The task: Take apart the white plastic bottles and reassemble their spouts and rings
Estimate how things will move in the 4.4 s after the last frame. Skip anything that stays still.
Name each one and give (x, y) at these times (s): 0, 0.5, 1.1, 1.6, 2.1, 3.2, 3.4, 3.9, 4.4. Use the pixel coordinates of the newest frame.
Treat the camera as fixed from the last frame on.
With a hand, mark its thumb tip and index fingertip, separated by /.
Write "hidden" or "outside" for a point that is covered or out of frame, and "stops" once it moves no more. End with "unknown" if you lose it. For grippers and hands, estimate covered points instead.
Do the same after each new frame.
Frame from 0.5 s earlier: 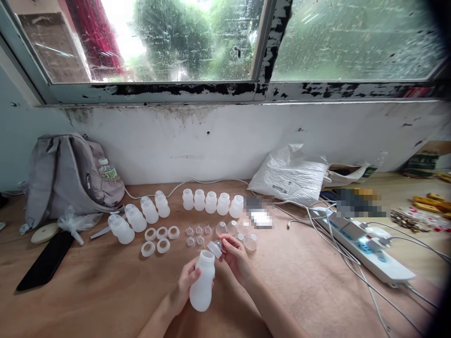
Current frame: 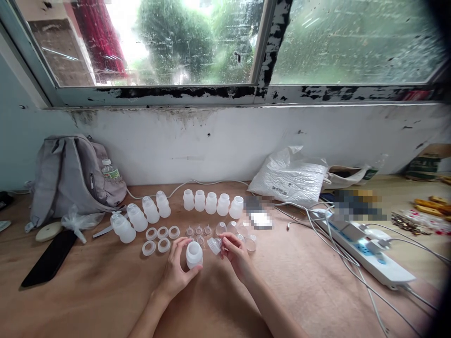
white plastic bottle: (194, 256) (182, 225) (177, 204) stops
white plastic screw ring: (214, 246) (212, 250) (204, 272) (202, 268) (201, 258) (197, 263) (192, 257) (177, 247) (174, 245)
clear silicone spout: (218, 243) (217, 246) (206, 266) (205, 264) (206, 258) (203, 262) (207, 256) (210, 242) (209, 239)
left hand: (198, 264)/(191, 241) (186, 228)/(185, 218) (180, 202)/(178, 194) (185, 196)/(186, 187) (194, 265)/(202, 251) (196, 272)/(200, 256) (191, 262)/(192, 249) (176, 251)/(174, 244) (174, 248)/(169, 232)
right hand: (224, 239)/(220, 238) (222, 241)/(218, 242) (204, 263)/(202, 268) (202, 274)/(201, 263) (207, 264)/(208, 261) (208, 270)/(203, 264) (209, 263)/(205, 253) (212, 246)/(209, 240) (211, 243)/(208, 237)

